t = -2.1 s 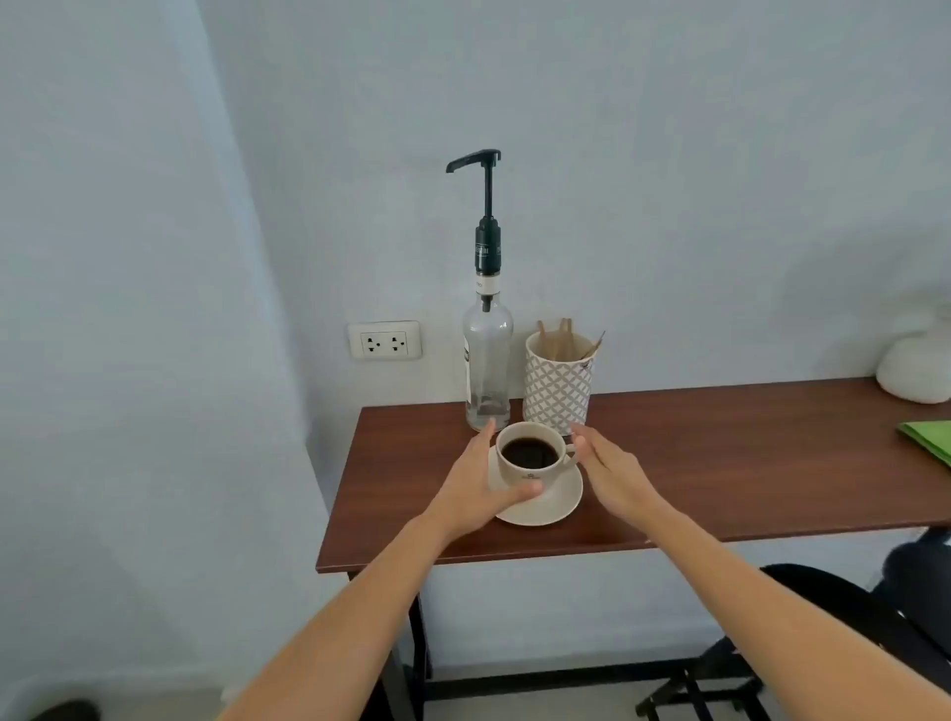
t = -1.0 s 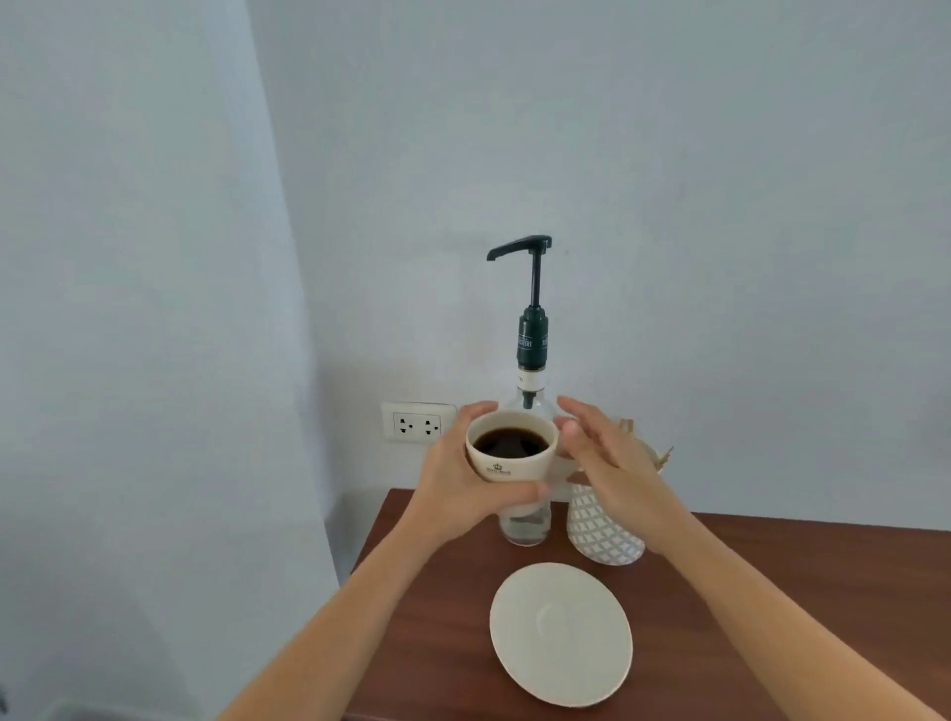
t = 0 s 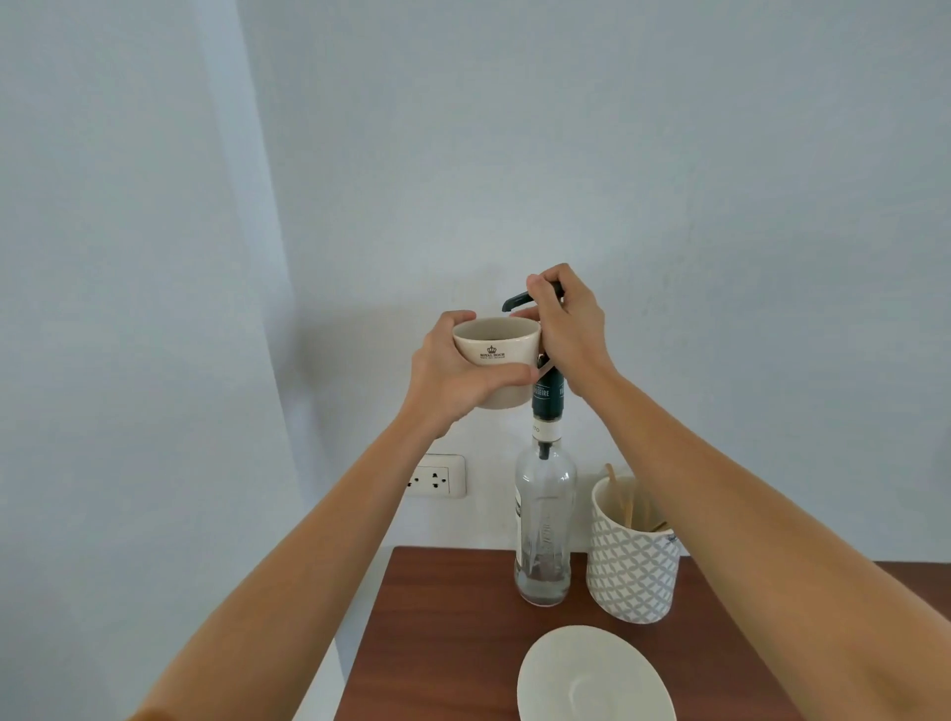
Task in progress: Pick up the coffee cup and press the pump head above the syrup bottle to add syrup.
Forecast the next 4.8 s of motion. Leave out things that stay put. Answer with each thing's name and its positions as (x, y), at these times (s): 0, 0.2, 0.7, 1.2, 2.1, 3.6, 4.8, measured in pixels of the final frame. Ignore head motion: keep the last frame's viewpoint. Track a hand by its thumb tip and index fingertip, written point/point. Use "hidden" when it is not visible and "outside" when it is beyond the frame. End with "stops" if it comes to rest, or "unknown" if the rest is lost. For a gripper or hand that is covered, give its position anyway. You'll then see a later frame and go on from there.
right hand: (532, 282)/(531, 299) (537, 285)/(531, 299) (544, 280)/(538, 300) (547, 285)/(536, 303) (548, 296)/(536, 308) stops

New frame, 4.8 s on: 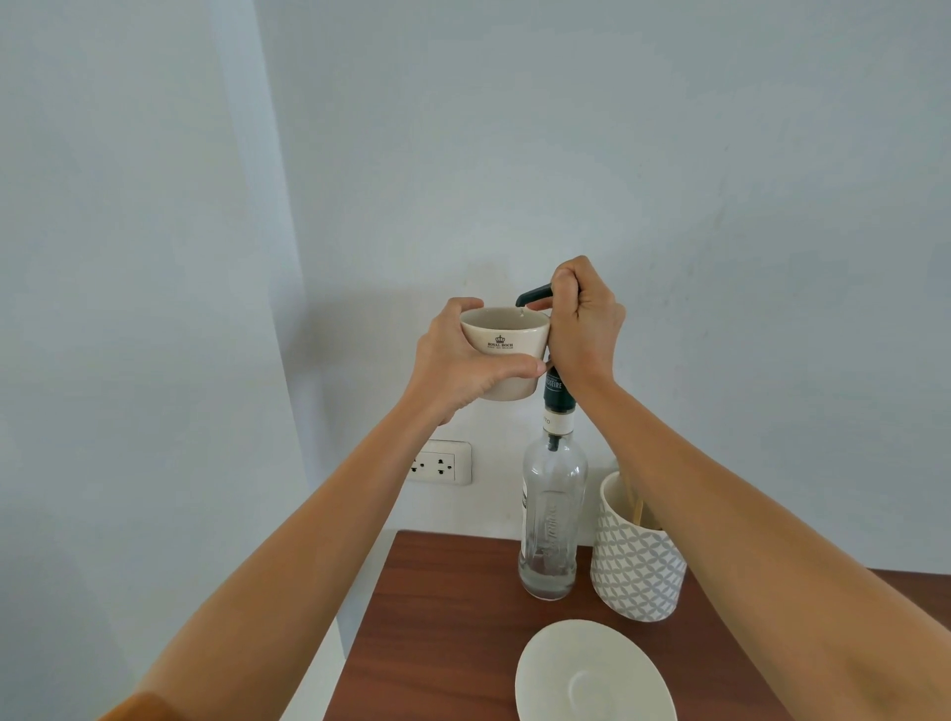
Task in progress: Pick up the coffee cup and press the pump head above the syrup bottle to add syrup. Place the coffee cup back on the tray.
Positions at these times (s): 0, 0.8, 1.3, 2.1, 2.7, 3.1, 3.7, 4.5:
white coffee cup: (505, 349) (504, 348) (503, 349) (500, 362) (562, 529) (595, 631) (598, 667) (598, 669)
left hand: (541, 364)/(483, 302) (546, 363)/(484, 302) (544, 364)/(483, 303) (542, 379)/(480, 311) (601, 587)/(546, 476) (617, 703)/(573, 573) outside/(590, 611) outside/(583, 604)
right hand: (567, 281)/(553, 296) (566, 281)/(550, 294) (565, 285)/(552, 298) (577, 304)/(586, 295) (622, 500)/(584, 494) (649, 607)/(620, 576) (646, 644)/(617, 612) (684, 497)/(689, 498)

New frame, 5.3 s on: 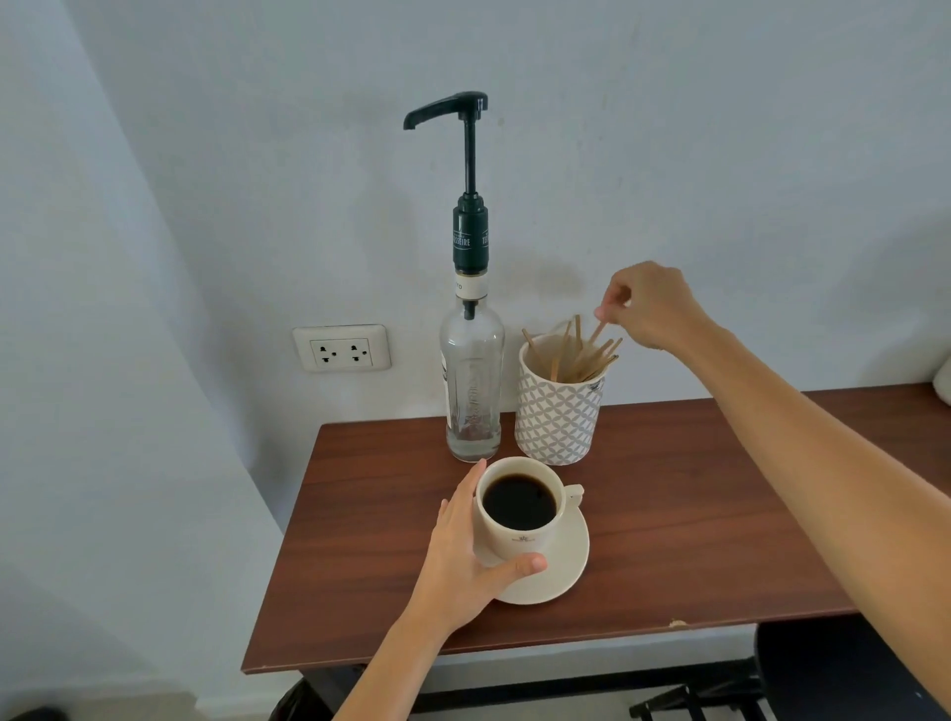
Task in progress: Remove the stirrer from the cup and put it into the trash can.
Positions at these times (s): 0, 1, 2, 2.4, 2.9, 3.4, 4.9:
wooden stirrer: (591, 339) (533, 448) (546, 462) (529, 464) (540, 444) (566, 451) (547, 440)
right hand: (602, 310)/(610, 315) (525, 439)/(524, 451) (528, 446)/(538, 463) (516, 451)/(522, 467) (530, 434)/(532, 449) (553, 433)/(555, 447) (534, 430)/(537, 447)

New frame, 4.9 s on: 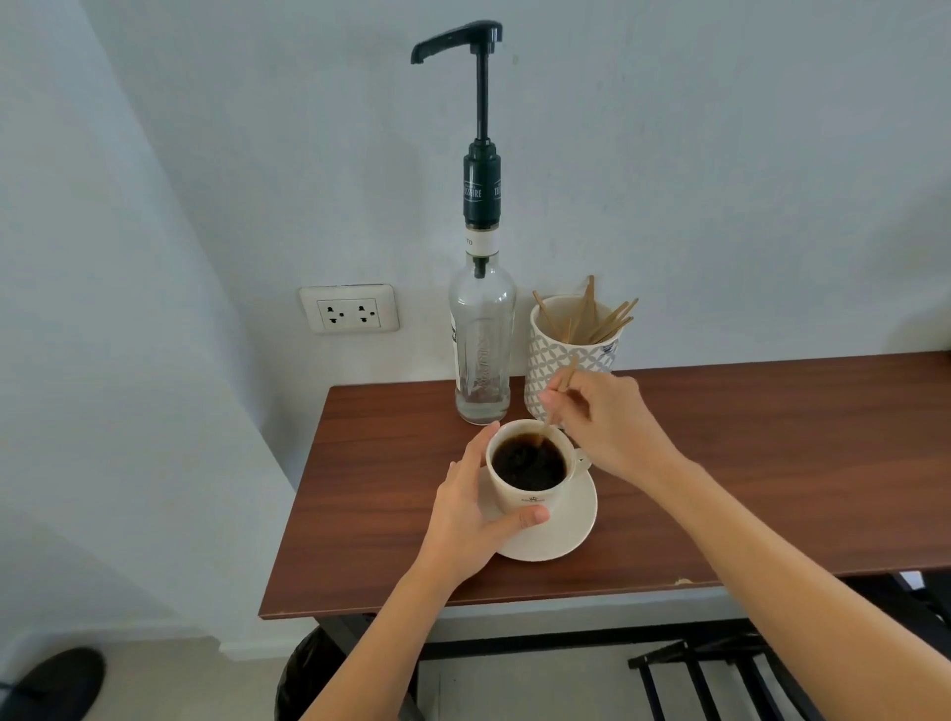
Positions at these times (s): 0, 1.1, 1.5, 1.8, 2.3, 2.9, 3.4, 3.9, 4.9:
wooden stirrer: (557, 401) (560, 407) (562, 403) (553, 414) (571, 402) (552, 422) (534, 414) (551, 400) (571, 417)
right hand: (544, 392)/(548, 408) (551, 393)/(550, 409) (554, 389)/(551, 405) (545, 403)/(542, 415) (562, 388)/(558, 402) (540, 409)/(542, 424) (521, 401)/(523, 417) (537, 391)/(538, 404) (560, 400)/(561, 418)

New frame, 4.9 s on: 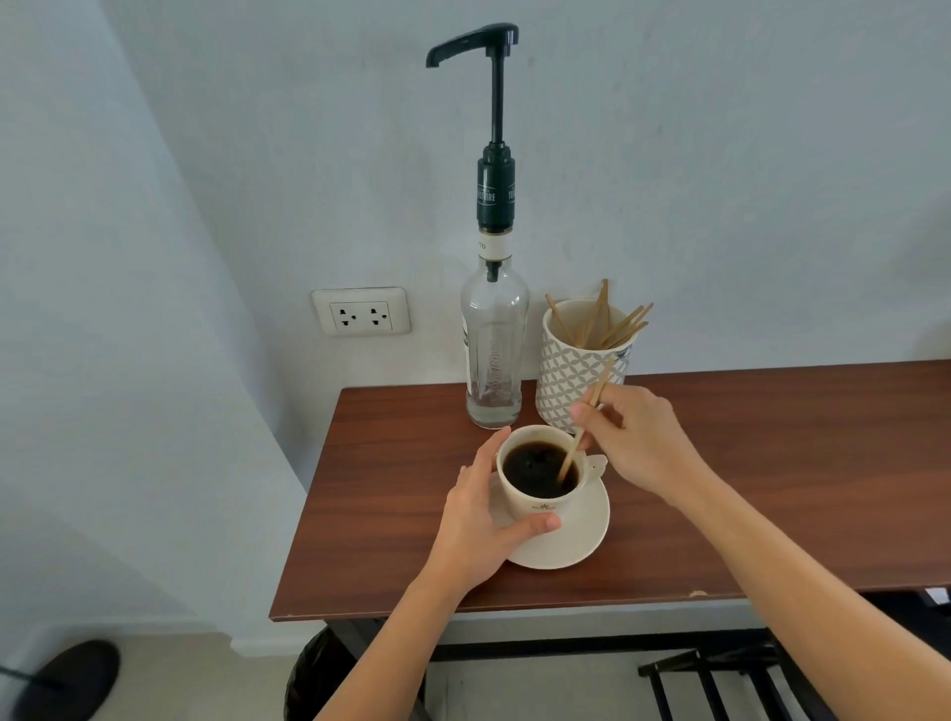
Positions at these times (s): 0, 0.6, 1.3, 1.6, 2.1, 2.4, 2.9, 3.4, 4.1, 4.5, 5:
wooden stirrer: (584, 424) (580, 405) (565, 415) (562, 423) (567, 405) (546, 436) (541, 412) (574, 402) (560, 414) (566, 418) (595, 402)
right hand: (573, 406)/(574, 425) (569, 396)/(568, 412) (557, 404)/(556, 416) (555, 412)/(556, 424) (559, 398)/(559, 411) (537, 424)/(539, 443) (532, 406)/(534, 422) (561, 394)/(562, 409) (552, 400)/(553, 415) (556, 404)/(558, 419) (604, 386)/(595, 398)

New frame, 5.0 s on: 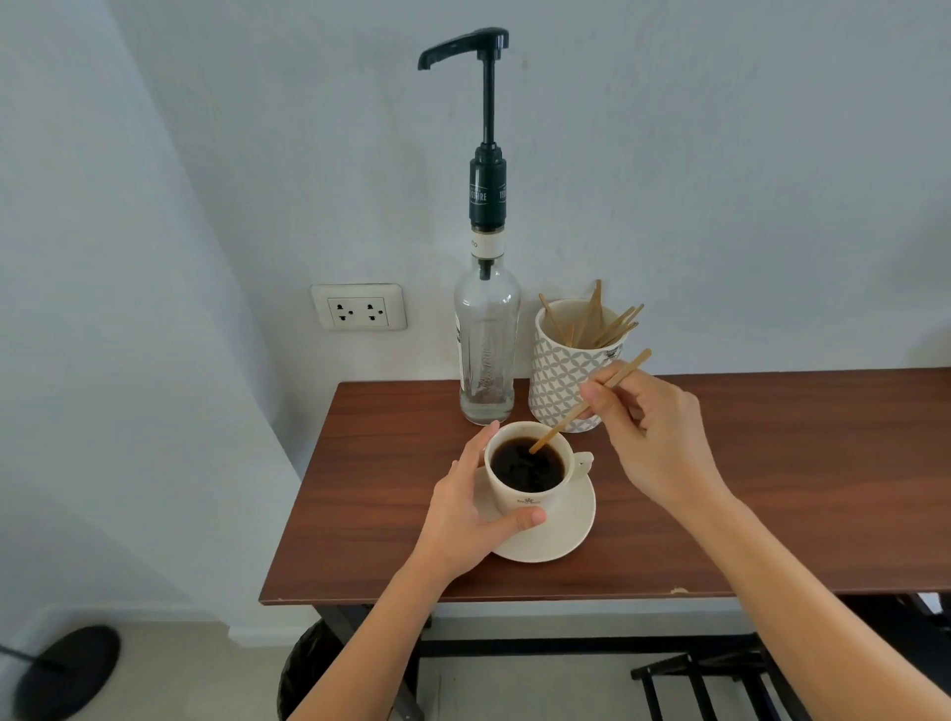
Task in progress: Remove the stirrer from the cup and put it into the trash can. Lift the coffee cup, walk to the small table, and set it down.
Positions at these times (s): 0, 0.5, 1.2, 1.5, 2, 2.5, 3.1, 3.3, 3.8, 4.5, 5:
white coffee cup: (529, 470) (529, 470) (529, 470) (529, 470) (529, 470) (529, 470) (529, 470) (529, 470) (528, 520) (512, 567) outside
white saucer: (539, 514) (539, 514) (539, 514) (539, 514) (539, 514) (539, 514) (539, 514) (524, 508) (527, 552) (516, 597) outside
wooden stirrer: (590, 401) (626, 372) (356, 531) (365, 613) (299, 691) (299, 691) hidden hidden hidden hidden hidden
left hand: (549, 513)/(510, 423) (488, 456)/(473, 411) (159, 500)/(162, 470) (187, 504)/(188, 470) (170, 505)/(173, 471) (231, 446)/(265, 437) (495, 514)/(475, 466) (489, 523)/(472, 469) (481, 558)/(478, 493) (461, 635)/(443, 554) outside
right hand: (588, 383)/(580, 394) (633, 352)/(620, 373) (147, 514)/(149, 525) (231, 576)/(233, 580) (222, 534)/(237, 526) (314, 470)/(309, 476) (580, 506)/(595, 502) (578, 520)/(593, 520) (551, 588)/(590, 528) (555, 642)/(572, 557) outside/(367, 684)

